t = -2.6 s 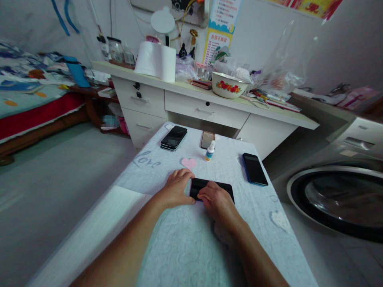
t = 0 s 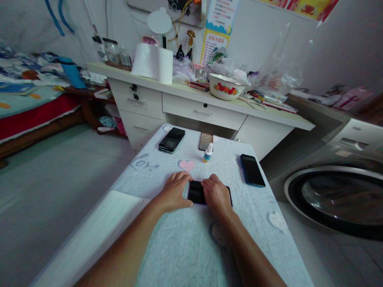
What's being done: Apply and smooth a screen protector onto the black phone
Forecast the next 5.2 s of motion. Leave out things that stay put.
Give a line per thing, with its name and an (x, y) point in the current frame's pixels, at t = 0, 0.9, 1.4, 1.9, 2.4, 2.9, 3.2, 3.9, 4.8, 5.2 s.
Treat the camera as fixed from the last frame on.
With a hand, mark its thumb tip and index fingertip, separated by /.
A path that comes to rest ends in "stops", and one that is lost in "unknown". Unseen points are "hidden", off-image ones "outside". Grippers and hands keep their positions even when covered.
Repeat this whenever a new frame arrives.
small orange cloth: (203, 185) (196, 194) (190, 199) (190, 192) (194, 183) (196, 189) (194, 198) (196, 193) (200, 188) (199, 200)
right hand: (204, 184)/(203, 187) (193, 184)/(189, 186) (193, 200)/(189, 205) (192, 192)/(188, 194) (195, 182)/(193, 183) (198, 189)/(194, 190) (196, 198)/(192, 200) (196, 192)/(194, 195) (202, 187)/(199, 189) (200, 199)/(197, 202)

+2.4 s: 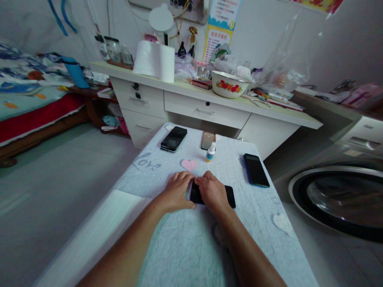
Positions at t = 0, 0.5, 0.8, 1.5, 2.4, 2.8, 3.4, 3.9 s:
small orange cloth: (196, 183) (198, 189) (196, 198) (198, 193) (203, 188) (201, 200) (201, 200) (203, 188)
right hand: (198, 182)/(195, 183) (201, 189)/(196, 190) (199, 198)/(195, 201) (199, 192)/(196, 195) (204, 187)/(202, 189) (203, 199)/(200, 202) (203, 201)/(200, 204) (205, 186)/(203, 189)

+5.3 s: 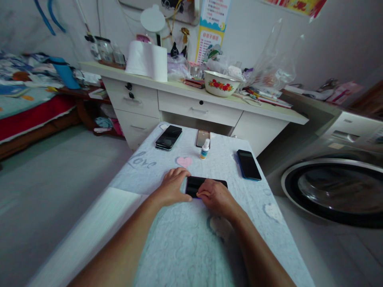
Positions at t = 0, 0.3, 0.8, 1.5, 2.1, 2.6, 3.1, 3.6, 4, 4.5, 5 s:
small orange cloth: (199, 195) (198, 199) (199, 193) (201, 181) (202, 181) (199, 191) (199, 198) (200, 197) (202, 187) (207, 180) (202, 187)
right hand: (202, 195)/(198, 196) (200, 199)/(198, 201) (199, 193)/(198, 196) (202, 180)/(201, 183) (203, 180)/(202, 182) (200, 190)/(199, 193) (202, 197)/(200, 201) (203, 197)/(200, 200) (205, 187)/(202, 188) (208, 178)/(206, 180) (204, 187)/(201, 188)

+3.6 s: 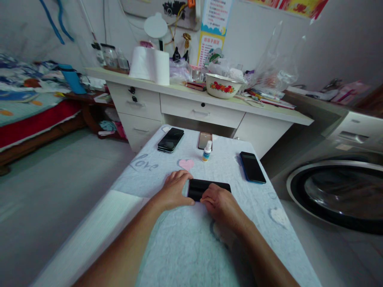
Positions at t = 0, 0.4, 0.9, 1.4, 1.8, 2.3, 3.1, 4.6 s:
small orange cloth: (203, 200) (205, 190) (210, 183) (204, 190) (207, 183) (209, 186) (208, 202) (212, 193)
right hand: (206, 201)/(203, 204) (207, 190)/(205, 191) (211, 181)/(209, 183) (206, 190)/(204, 191) (209, 182)/(207, 184) (211, 184)/(209, 187) (211, 201)/(207, 203) (213, 191)/(211, 194)

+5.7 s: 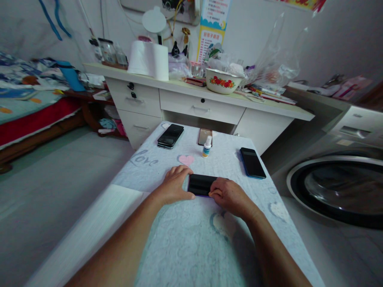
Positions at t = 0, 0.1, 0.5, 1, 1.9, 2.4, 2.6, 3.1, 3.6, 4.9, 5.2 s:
small orange cloth: (211, 195) (211, 193) (212, 187) (213, 183) (213, 185) (213, 185) (212, 185) (212, 185) (212, 185) (210, 193) (211, 191)
right hand: (214, 193)/(211, 196) (214, 192)/(211, 193) (213, 186)/(212, 187) (215, 182)/(213, 183) (214, 184)/(212, 185) (213, 184)/(212, 185) (214, 184)/(212, 185) (214, 184)/(211, 185) (213, 184)/(211, 185) (213, 192)/(210, 194) (212, 191)/(211, 192)

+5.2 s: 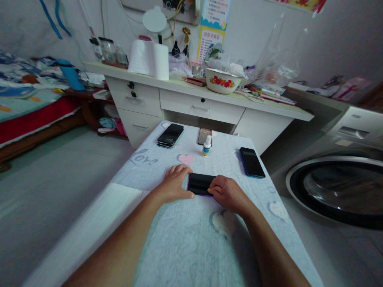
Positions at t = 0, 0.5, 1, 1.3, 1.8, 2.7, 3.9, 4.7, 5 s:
small orange cloth: (210, 191) (215, 180) (213, 177) (209, 177) (218, 178) (216, 195) (218, 181) (219, 183) (219, 185)
right hand: (212, 190)/(210, 191) (216, 179)/(214, 182) (215, 176)/(213, 180) (210, 176)/(208, 180) (219, 177)/(217, 180) (220, 194)/(217, 197) (219, 180)/(217, 182) (220, 182)/(218, 184) (220, 183)/(219, 185)

